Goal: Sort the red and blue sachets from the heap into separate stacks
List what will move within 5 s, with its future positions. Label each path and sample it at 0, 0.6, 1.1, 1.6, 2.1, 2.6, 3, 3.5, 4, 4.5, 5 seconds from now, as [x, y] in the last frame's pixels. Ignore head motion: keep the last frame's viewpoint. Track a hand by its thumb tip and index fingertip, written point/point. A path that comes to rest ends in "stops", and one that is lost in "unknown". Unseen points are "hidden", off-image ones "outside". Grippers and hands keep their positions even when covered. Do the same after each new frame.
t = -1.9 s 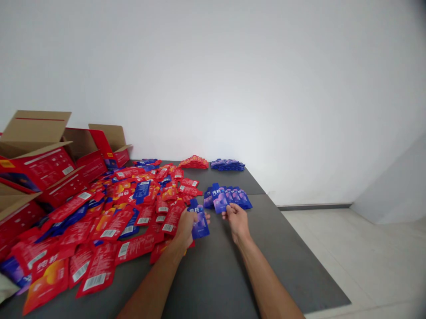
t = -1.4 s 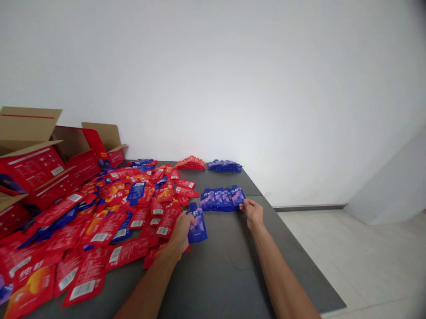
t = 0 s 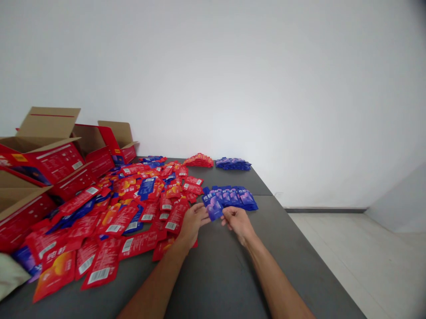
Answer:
blue sachet: [213, 206] [230, 202] [212, 212] [223, 200] [239, 195] [240, 196] [237, 195] [237, 195] hidden hidden hidden
left hand: [209, 208]/[205, 205] [213, 201]/[217, 206] [202, 200]/[202, 205] [222, 212]/[216, 200] [238, 203]/[239, 193] [237, 204]/[238, 197] [236, 205]/[237, 200] [212, 209]/[211, 202] [191, 211]/[190, 200] [179, 210]/[179, 198] [154, 190]/[158, 187]
right hand: [223, 209]/[223, 217] [239, 203]/[238, 207] [222, 215]/[223, 221] [232, 204]/[233, 207] [248, 199]/[246, 202] [248, 200]/[246, 202] [252, 203]/[252, 199] [226, 206]/[221, 203] [187, 195]/[188, 188] [172, 194]/[174, 189] [174, 187]/[172, 189]

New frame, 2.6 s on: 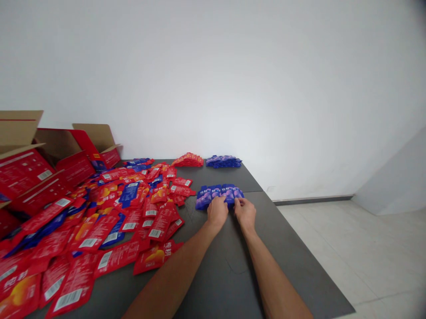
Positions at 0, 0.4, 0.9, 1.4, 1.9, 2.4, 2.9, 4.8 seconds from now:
blue sachet: [129, 192] [129, 192] [129, 192] [129, 192] [129, 192] [129, 192] [131, 187] [219, 192]
left hand: [226, 203]/[226, 196] [225, 205]/[226, 199] [199, 211]/[198, 203] [177, 216]/[176, 203] [164, 215]/[164, 202] [135, 196]/[140, 193] [130, 196]/[129, 192] [217, 203]/[217, 193]
right hand: [237, 198]/[235, 200] [241, 201]/[241, 197] [213, 207]/[208, 204] [173, 198]/[175, 191] [157, 198]/[159, 193] [157, 191]/[157, 193] [155, 195]/[155, 201] [222, 201]/[226, 193]

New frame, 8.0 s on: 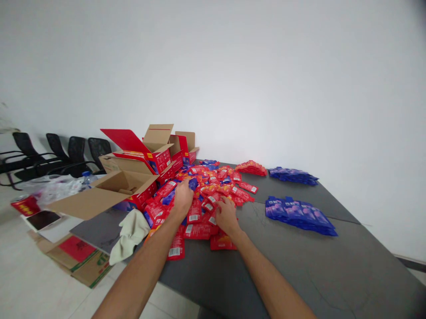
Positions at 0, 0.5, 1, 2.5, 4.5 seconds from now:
blue sachet: [192, 184] [220, 198] [252, 213] [289, 203] [292, 209]
blue sachet: hidden hidden hidden [246, 216] [261, 229]
right hand: [219, 208]/[215, 203] [245, 211]/[248, 198] [256, 213]/[257, 217] [289, 217]/[289, 206] [274, 243]/[263, 230]

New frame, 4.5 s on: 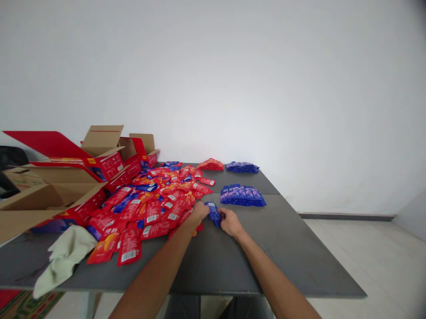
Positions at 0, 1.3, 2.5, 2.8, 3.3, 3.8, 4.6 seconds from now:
blue sachet: [213, 213] [242, 204] [251, 193] stops
right hand: [222, 221]/[215, 213] [249, 202]/[247, 205] [258, 193]/[257, 195] [254, 192]/[253, 193] [212, 198]/[209, 199] [179, 197]/[175, 199] [181, 195]/[175, 195]

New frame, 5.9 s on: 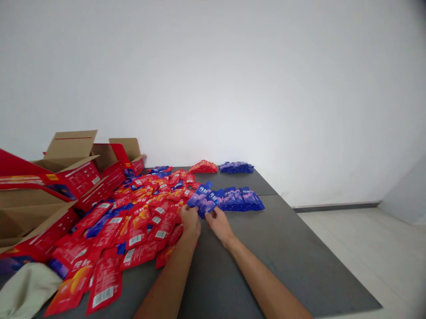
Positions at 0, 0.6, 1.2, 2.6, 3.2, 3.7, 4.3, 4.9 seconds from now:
blue sachet: [211, 203] [241, 192] [246, 196] hidden hidden hidden hidden hidden
blue sachet: [198, 198] [206, 202] [206, 202] hidden hidden hidden hidden hidden
row of stacked blue sachets: [239, 199] [239, 199] [239, 199] [241, 196] [240, 197] [240, 195] [244, 186] [245, 177]
left hand: [199, 206]/[197, 203] [203, 211]/[200, 208] [211, 213]/[201, 200] [237, 202]/[236, 196] [229, 211]/[236, 198] [230, 209]/[238, 197] [247, 198]/[245, 186] [245, 185]/[245, 176]
right hand: [207, 214]/[205, 212] [244, 195]/[244, 194] [249, 195]/[250, 196] [246, 204]/[246, 195] [246, 212]/[245, 197] [249, 209]/[247, 195] [254, 197]/[252, 186] [252, 185]/[251, 175]

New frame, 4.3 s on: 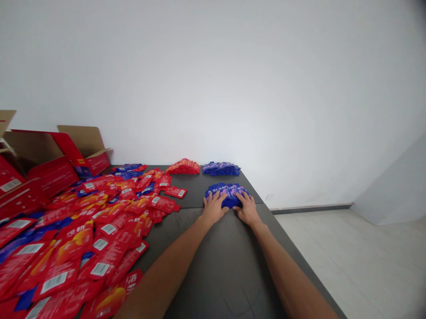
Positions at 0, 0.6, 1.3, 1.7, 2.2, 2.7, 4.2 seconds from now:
row of stacked blue sachets: [226, 194] [228, 182] [227, 179] [226, 180] stops
red sachet: [174, 192] [174, 192] [174, 192] [174, 192] [175, 192] [190, 212] [183, 223]
left hand: [228, 209]/[227, 194] [228, 191]/[229, 181] [227, 188]/[228, 177] [220, 194]/[221, 181] [192, 200]/[187, 192] [190, 230]/[195, 226] [170, 228]/[175, 234]
right hand: [236, 207]/[236, 193] [236, 191]/[236, 179] [235, 188]/[236, 176] [232, 191]/[233, 177] [211, 208]/[209, 193] [199, 230]/[195, 214] [180, 238]/[183, 240]

